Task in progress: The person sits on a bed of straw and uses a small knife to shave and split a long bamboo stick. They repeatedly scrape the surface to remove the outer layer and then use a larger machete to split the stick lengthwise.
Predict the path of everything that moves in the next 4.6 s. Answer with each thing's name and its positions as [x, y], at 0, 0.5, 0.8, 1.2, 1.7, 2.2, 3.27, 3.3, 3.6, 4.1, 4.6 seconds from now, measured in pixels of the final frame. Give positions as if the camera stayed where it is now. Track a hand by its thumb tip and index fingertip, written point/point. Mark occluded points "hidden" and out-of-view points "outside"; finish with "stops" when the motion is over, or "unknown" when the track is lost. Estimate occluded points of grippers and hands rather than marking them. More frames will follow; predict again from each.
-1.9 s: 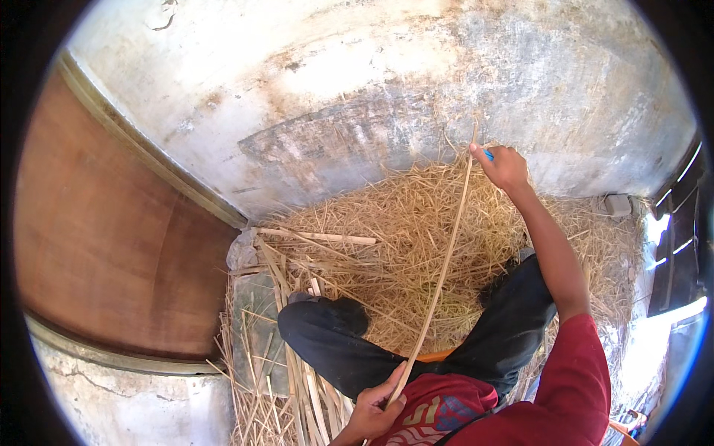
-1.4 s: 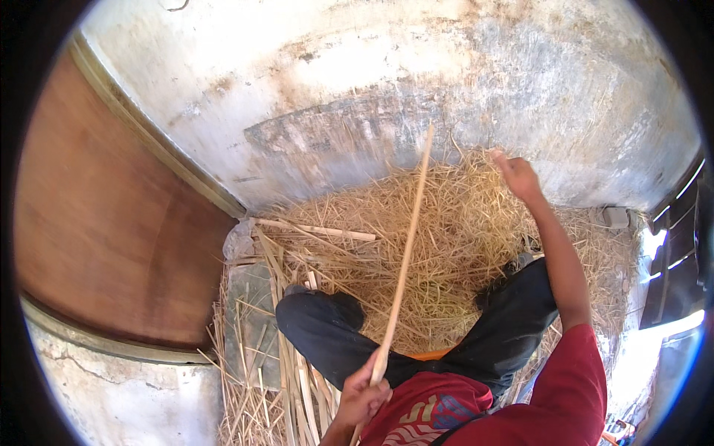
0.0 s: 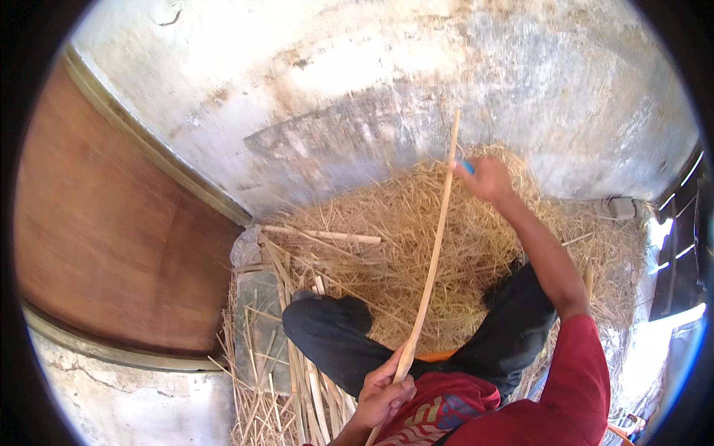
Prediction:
long bamboo strip: [430, 284] [416, 284] [447, 282] [397, 277] [405, 279] [404, 280] [461, 294] [425, 291] [390, 288] [401, 283] [418, 285]
blue utility knife: [467, 167] [443, 208] [489, 145] [450, 216] [424, 261] [426, 250] [427, 246] [427, 246] [427, 244] [422, 245] [448, 206]
left hand: [410, 385]/[406, 342] [403, 393]/[396, 352] [412, 406]/[411, 372] [387, 348]/[392, 321] [400, 341]/[402, 310] [402, 352]/[398, 318] [404, 427]/[401, 391] [400, 425]/[397, 391] [386, 374]/[377, 336] [395, 376]/[390, 336] [402, 392]/[397, 351]
right hand: [447, 170]/[469, 186] [426, 212]/[447, 220] [470, 138]/[492, 162] [432, 224]/[461, 225] [414, 269]/[445, 252] [415, 252]/[442, 241] [495, 134]/[509, 160] [497, 136]/[512, 163] [416, 258]/[438, 243] [410, 261]/[432, 244] [433, 201]/[453, 207]

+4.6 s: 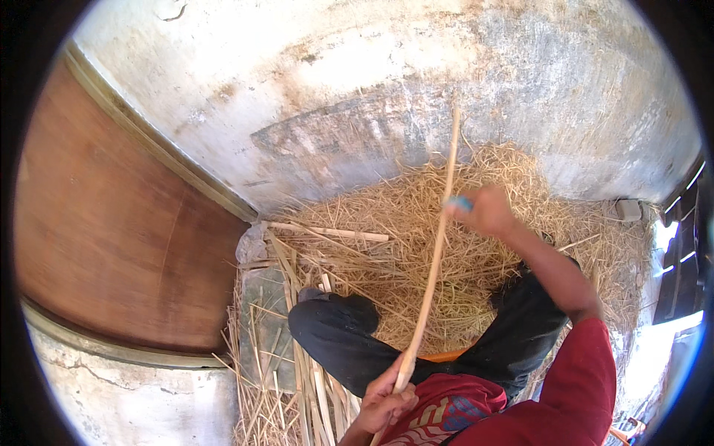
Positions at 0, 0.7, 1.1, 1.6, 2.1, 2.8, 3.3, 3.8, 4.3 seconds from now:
long bamboo strip: [431, 284] [495, 293] [417, 269] [279, 174] [305, 168] [337, 140] [430, 182] [464, 268] [430, 294]
blue utility knife: [461, 204] hidden hidden hidden [435, 235] [440, 242] [501, 217] [477, 276] [441, 331]
left hand: [412, 393]/[408, 350] [425, 411]/[423, 372] [398, 371]/[395, 334] [292, 191]/[306, 163] [322, 179]/[327, 155] [404, 222]/[396, 192] [415, 308]/[409, 274] [435, 348]/[437, 321] [417, 360]/[416, 336]
right hand: [446, 198]/[466, 205] [514, 129]/[523, 148] [495, 146]/[512, 177] [457, 175]/[474, 192] [422, 253]/[439, 241] [419, 261]/[433, 263] [470, 226]/[464, 227] [459, 276]/[447, 282] [426, 345]/[460, 329]

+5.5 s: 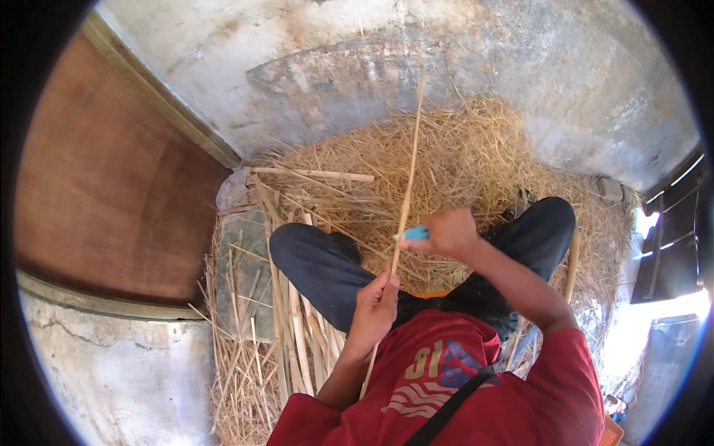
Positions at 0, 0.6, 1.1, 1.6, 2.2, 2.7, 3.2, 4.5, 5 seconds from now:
long bamboo strip: [404, 216] [398, 201] [425, 204] [426, 214] [437, 203] [436, 212] [419, 215] [449, 237] [422, 203]
blue utility knife: [416, 234] [488, 154] [436, 236] [447, 194] [438, 263] [446, 233] [507, 170] hidden [434, 235]
left hand: [398, 280]/[398, 258] [390, 280]/[391, 258] [405, 274]/[417, 258] [409, 281]/[421, 262] [410, 280]/[426, 265] [418, 290]/[424, 266] [400, 307]/[407, 278] [414, 355]/[420, 323] [404, 311]/[407, 283]
right hand: [403, 252]/[437, 234] [470, 144]/[490, 171] [418, 253]/[453, 237] [437, 206]/[462, 184] [423, 278]/[459, 261] [430, 254]/[468, 232] [487, 163]/[503, 184] [531, 127]/[546, 151] [415, 252]/[454, 234]

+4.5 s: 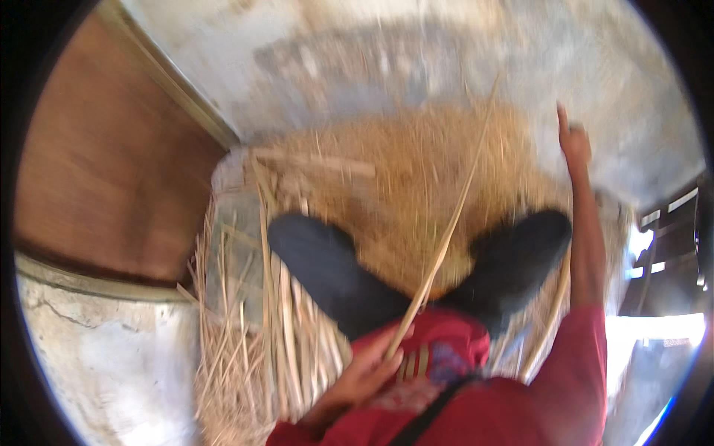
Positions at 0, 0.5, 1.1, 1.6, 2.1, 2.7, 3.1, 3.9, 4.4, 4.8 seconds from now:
long bamboo strip: [444, 245] [420, 209] [381, 206] [438, 223] [441, 228] [449, 238] [450, 230] [431, 206] [437, 224] [441, 225]
blue utility knife: hidden [429, 242] [446, 222] [462, 204] [432, 297] [475, 217] [482, 193] [425, 292] [460, 206] [459, 234]
left hand: [401, 359]/[408, 328] [394, 316]/[398, 288] [368, 300]/[378, 277] [399, 336]/[414, 314] [403, 332]/[409, 304] [404, 343]/[411, 319] [404, 334]/[412, 308] [389, 333]/[391, 306] [392, 337]/[395, 310] [393, 342]/[394, 315]
right hand: [534, 144]/[545, 168] [409, 257]/[448, 242] [459, 174]/[471, 191] [435, 200]/[441, 220] [413, 314]/[455, 297] [457, 228]/[491, 218] [465, 212]/[497, 188] [412, 305]/[447, 289] [448, 221]/[478, 205] [464, 216]/[449, 252]

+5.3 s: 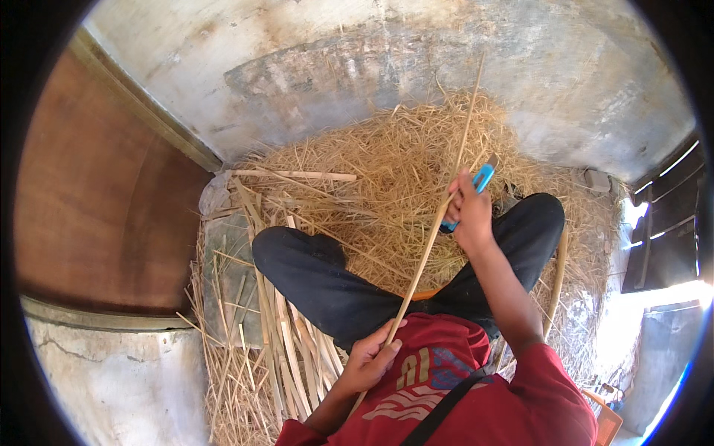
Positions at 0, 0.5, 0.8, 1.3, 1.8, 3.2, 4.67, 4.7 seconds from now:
long bamboo strip: [438, 220] [402, 229] [402, 224] [403, 231] [409, 232] [442, 214] [427, 228] [426, 228]
blue utility knife: [480, 182] [575, 136] [458, 210] [412, 279] [421, 259] [476, 185] [453, 197] [451, 202]
left hand: [397, 345]/[401, 322] [377, 345]/[389, 329] [372, 333]/[392, 322] [385, 336]/[395, 319] [389, 341]/[397, 321] [393, 341]/[408, 322] [399, 330]/[412, 324] [398, 330]/[411, 324]
right hand: [464, 172]/[453, 189] [565, 118]/[556, 128] [440, 219]/[459, 208] [392, 304]/[430, 285] [405, 280]/[442, 253] [467, 168]/[462, 188] [440, 212]/[469, 205] [439, 212]/[467, 206]

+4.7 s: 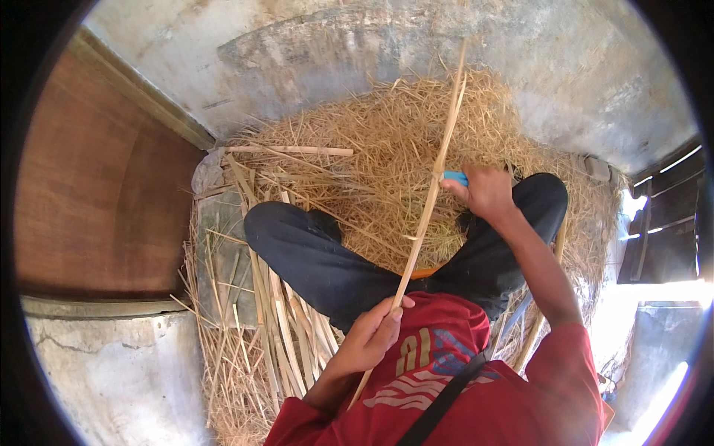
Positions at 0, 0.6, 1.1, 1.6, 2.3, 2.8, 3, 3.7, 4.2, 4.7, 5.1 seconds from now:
long bamboo strip: [430, 203] [423, 208] [426, 210] [425, 215] [419, 220] [419, 227] [417, 225] stops
blue utility knife: [455, 178] [422, 276] [435, 234] [447, 190] [443, 211] [433, 250] [418, 293] [440, 186] [444, 227] [424, 254] [434, 208]
left hand: [399, 310]/[413, 304] [387, 310]/[407, 311] [393, 307]/[411, 308] [394, 307]/[409, 306] [394, 304]/[411, 307] [386, 306]/[403, 319] [384, 305]/[397, 321] [387, 298]/[395, 320] [391, 299]/[398, 320] stops
right hand: [443, 188]/[471, 183] [408, 288]/[445, 273] [419, 252]/[455, 234] [431, 204]/[458, 186] [446, 186]/[444, 222] [417, 262]/[446, 254] [405, 309]/[433, 287] [426, 197]/[454, 188] [447, 220]/[451, 247] [408, 271]/[442, 252] [419, 221]/[449, 207]

